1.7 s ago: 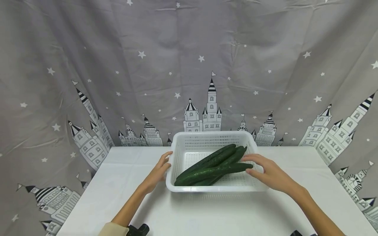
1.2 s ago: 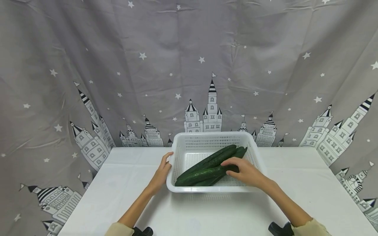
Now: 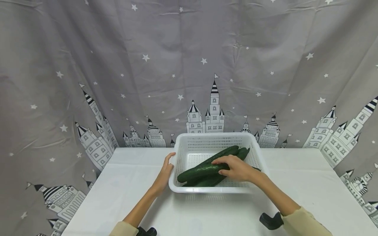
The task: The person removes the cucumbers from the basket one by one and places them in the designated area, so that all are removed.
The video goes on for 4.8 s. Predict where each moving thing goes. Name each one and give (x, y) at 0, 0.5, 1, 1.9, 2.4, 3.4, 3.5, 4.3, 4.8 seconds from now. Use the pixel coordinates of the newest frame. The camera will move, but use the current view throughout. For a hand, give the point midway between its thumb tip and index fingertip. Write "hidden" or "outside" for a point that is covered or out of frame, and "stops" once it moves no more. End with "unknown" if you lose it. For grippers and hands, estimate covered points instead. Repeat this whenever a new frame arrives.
long curved green cucumber: (219, 168) (229, 148) (268, 152) (293, 184) (291, 187) (288, 189) stops
right hand: (208, 167) (222, 149) (258, 148) (282, 173) (279, 176) (278, 177) (278, 175) (234, 163) (220, 167)

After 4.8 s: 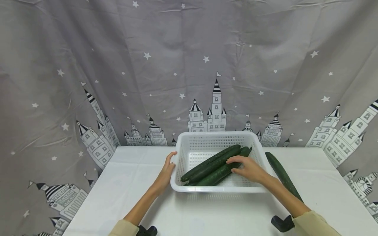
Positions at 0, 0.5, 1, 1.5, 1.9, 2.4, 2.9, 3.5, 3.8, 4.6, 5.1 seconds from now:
long pointed green cucumber: (226, 170) (225, 170) (226, 171) (226, 166) (233, 159) (258, 156) (289, 166) (305, 181) (304, 185) stops
right hand: (222, 166) (218, 169) (219, 170) (219, 166) (224, 160) (249, 156) (276, 160) (293, 171) (292, 174) stops

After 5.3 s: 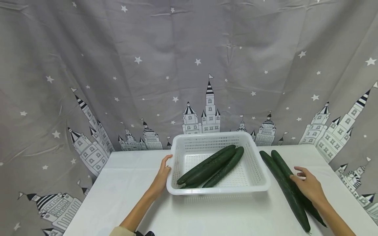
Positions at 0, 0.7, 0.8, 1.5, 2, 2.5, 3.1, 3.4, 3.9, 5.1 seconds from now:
dark green cucumber: (211, 168) (211, 168) (211, 168) (211, 168) (212, 169) (211, 168) (214, 160) (221, 152) (244, 147) (307, 172)
right hand: (286, 169) (247, 155) (239, 156) (212, 164) (209, 163) (210, 162) (213, 157) (220, 151) (242, 148) (301, 170)

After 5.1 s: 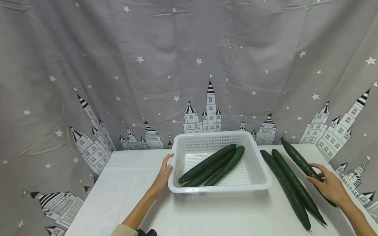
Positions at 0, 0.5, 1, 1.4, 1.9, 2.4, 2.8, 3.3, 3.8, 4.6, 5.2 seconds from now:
dark green cucumber: (308, 170) (308, 176) (305, 178) (304, 178) (301, 182) stops
dark green cucumber: (227, 168) (227, 168) (227, 168) (227, 168) (227, 168) (227, 168) (227, 168) (225, 168) (224, 169) (220, 167) (219, 153)
right hand: (301, 169) (300, 173) (298, 175) (298, 176) (287, 166) (248, 154) (229, 160) (222, 165) (221, 167) (217, 165) (218, 153)

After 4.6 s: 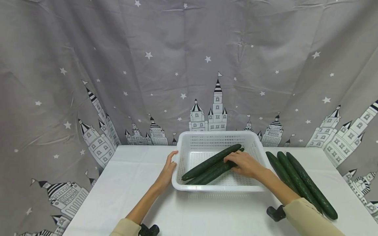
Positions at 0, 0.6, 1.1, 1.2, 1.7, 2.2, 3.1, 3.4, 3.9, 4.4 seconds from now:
dark green cucumber: (226, 167) (226, 152) (253, 150) (262, 153) (297, 159) (321, 169) (322, 180) (322, 180) (321, 181) (321, 184)
right hand: (221, 165) (224, 152) (251, 153) (258, 155) (291, 161) (311, 166) (312, 175) (312, 176) (312, 177) (309, 171)

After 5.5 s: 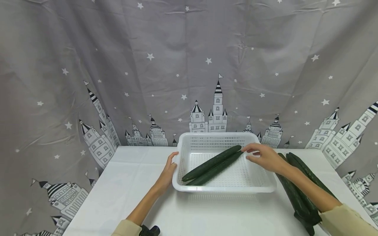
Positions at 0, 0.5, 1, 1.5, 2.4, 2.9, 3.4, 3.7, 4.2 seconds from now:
slender dark green cucumber: (212, 163) (212, 163) (212, 163) (212, 162) (212, 164) (215, 163) (220, 150) (229, 144) (257, 140)
right hand: (238, 154) (216, 151) (210, 155) (209, 159) (208, 163) (211, 160) (220, 148) (229, 143) (257, 143)

